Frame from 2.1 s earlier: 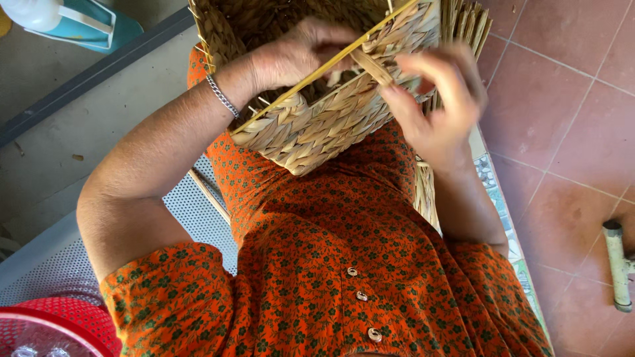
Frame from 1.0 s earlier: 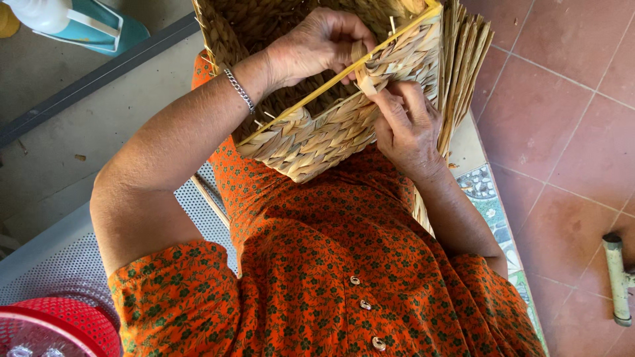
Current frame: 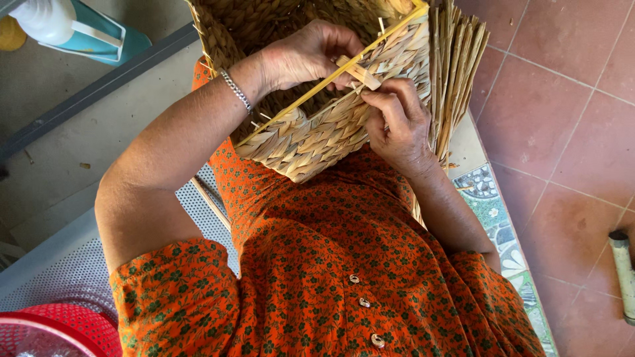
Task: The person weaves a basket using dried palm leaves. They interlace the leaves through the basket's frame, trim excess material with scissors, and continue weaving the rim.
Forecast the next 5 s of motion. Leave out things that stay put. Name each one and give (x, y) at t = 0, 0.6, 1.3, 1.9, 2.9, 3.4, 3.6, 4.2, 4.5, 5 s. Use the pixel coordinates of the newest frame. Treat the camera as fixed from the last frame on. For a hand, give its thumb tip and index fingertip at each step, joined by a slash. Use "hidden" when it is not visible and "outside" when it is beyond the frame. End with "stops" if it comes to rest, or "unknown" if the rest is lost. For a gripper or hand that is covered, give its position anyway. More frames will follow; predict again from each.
dried palm leaf strip: (358, 72) (357, 75) (352, 82) (361, 101) (357, 101) (357, 120) (355, 127) (359, 133) (358, 122) (358, 127)
left hand: (352, 84)/(362, 67) (355, 90)/(365, 68) (356, 90)/(368, 67) (351, 103)/(339, 78) (342, 96)/(331, 88) (341, 94)/(333, 86) (342, 94)/(334, 86) (342, 91)/(330, 86) stops
right hand: (379, 104)/(369, 93) (362, 98)/(377, 88) (364, 91)/(370, 96) (374, 104)/(376, 108) (361, 122)/(373, 129) (359, 148)/(371, 156) (356, 159)/(370, 165) (357, 123)/(360, 141) (363, 135)/(373, 139) (363, 158)/(376, 162)

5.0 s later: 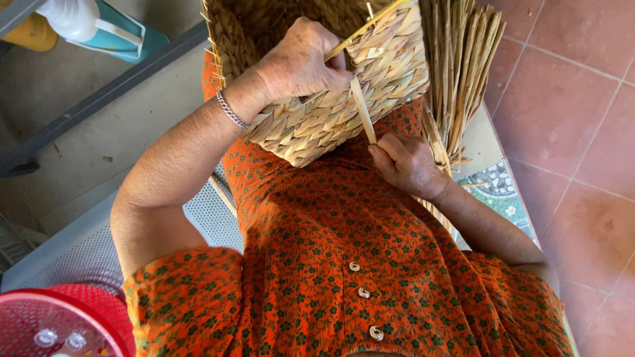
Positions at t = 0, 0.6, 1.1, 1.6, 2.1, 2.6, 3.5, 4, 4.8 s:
dried palm leaf strip: (365, 117) (355, 91) (368, 98) (362, 92) (365, 94) (363, 95) (361, 96) (360, 96) (362, 137)
left hand: (344, 78)/(335, 76) (340, 81)/(336, 79) (324, 61)/(335, 83) (336, 79)/(338, 79) (332, 83)/(337, 78) (332, 89)/(337, 82) (338, 81)/(342, 76) (337, 83)/(341, 81) (337, 96)/(338, 81)
right hand: (371, 149)/(383, 154) (358, 106)/(348, 90) (359, 96)/(345, 87) (360, 101)/(336, 85) (359, 102)/(343, 89) (360, 103)/(345, 87) (359, 105)/(342, 89) (361, 107)/(341, 88) (363, 117)/(370, 124)

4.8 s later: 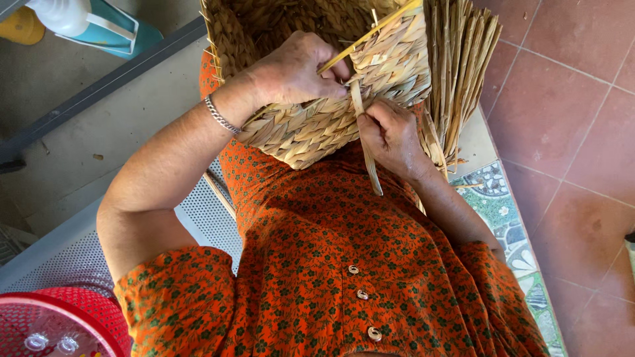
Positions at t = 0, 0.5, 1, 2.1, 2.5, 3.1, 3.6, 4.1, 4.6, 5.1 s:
dried palm leaf strip: (364, 137) (323, 123) (314, 40) (335, 51) (335, 59) (332, 64) (334, 60) (336, 65) (344, 98) (355, 116)
left hand: (341, 95)/(342, 80) (343, 105)/(340, 84) (339, 85)/(339, 78) (326, 29)/(329, 42) (312, 41)/(326, 31) (334, 78)/(336, 63) (341, 87)/(341, 75) (339, 85)/(346, 75) (333, 71)/(343, 65) (330, 82)/(327, 43)
right hand: (366, 116)/(373, 124) (359, 116)/(352, 105) (368, 96)/(351, 74) (379, 104)/(359, 74) (365, 98)/(346, 93) (365, 105)/(347, 93) (365, 107)/(349, 94) (360, 111)/(356, 94) (361, 113)/(363, 117) (378, 143)/(380, 139)

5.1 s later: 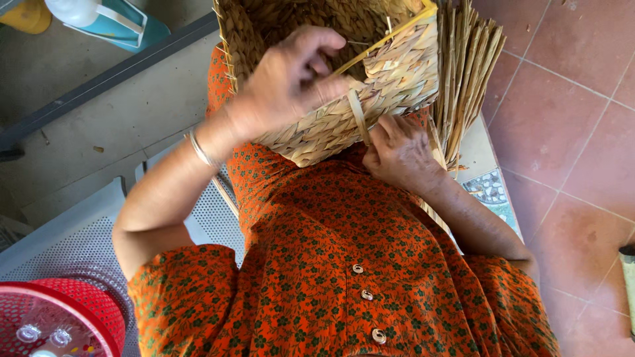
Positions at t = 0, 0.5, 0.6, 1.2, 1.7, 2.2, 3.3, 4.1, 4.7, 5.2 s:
dried palm leaf strip: (359, 117) (354, 123) (352, 122) (352, 130) (339, 97) (324, 66) (336, 73) (342, 77) (341, 82) (347, 93)
left hand: (337, 83)/(335, 44) (326, 95)/(347, 69) (328, 98)/(347, 74) (339, 100)/(349, 83) (341, 88)/(338, 73) (305, 56)/(316, 32) (314, 56)/(318, 37) (340, 92)/(355, 75) (342, 94)/(353, 86) (324, 73)/(342, 50)
right hand: (381, 145)/(384, 141) (369, 162)/(372, 158) (363, 161)/(367, 154) (348, 130)/(358, 132) (365, 96)/(365, 86) (361, 98)/(346, 77) (367, 103)/(357, 95) (366, 107)/(355, 99) (368, 110)/(361, 101) (352, 116)/(361, 115)

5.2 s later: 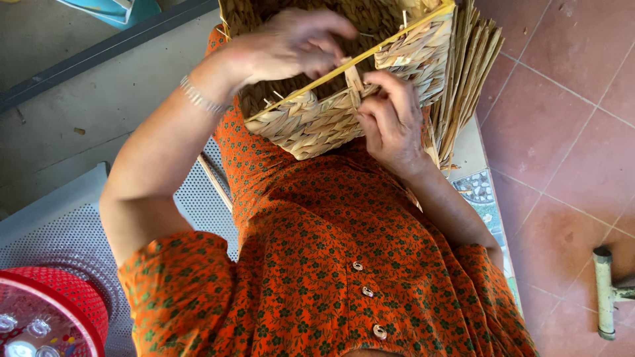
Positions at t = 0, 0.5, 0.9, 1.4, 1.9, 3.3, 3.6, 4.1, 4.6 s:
dried palm leaf strip: (353, 85) (354, 114) (352, 120) (353, 97) (328, 61) (325, 59) (334, 73) (341, 72) (347, 78)
left hand: (332, 62)/(351, 39) (321, 89)/(306, 89) (319, 82)/(311, 91) (326, 69)/(301, 82) (318, 72)/(315, 80) (317, 57)/(333, 36) (311, 69)/(327, 61) (328, 78)/(339, 65) (342, 90)/(345, 75)
right hand: (357, 109)/(366, 108) (351, 156)/(357, 153) (359, 116)/(364, 124) (342, 113)/(356, 121) (360, 93)/(349, 77) (367, 111)/(348, 85) (367, 109)/(347, 96) (357, 104)/(347, 97) (352, 107)/(346, 99)

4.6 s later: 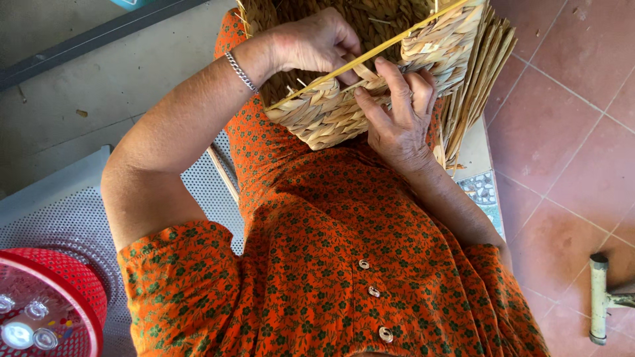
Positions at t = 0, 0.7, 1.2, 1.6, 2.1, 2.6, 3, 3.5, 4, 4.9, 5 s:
dried palm leaf strip: (361, 70) (361, 76) (359, 98) (351, 103) (337, 85) (343, 70) (345, 53) (349, 63) (353, 72) stops
left hand: (355, 82)/(360, 68) (352, 80)/(365, 68) (322, 93)/(326, 73) (326, 89)/(327, 73) (321, 89)/(332, 76) (321, 80)/(351, 57) (341, 66)/(355, 61) (327, 71)/(337, 63) (334, 76)/(350, 64) (340, 83)/(354, 79) (339, 86)/(355, 79)
right hand: (366, 99)/(361, 91) (365, 92)/(369, 94) (357, 123)/(364, 122) (354, 125)/(359, 125) (358, 77)/(368, 80) (350, 85)/(356, 66) (349, 87)/(355, 73) (363, 96)/(353, 90) (360, 99)/(353, 90) (356, 98)/(365, 91) (352, 95)/(363, 90)

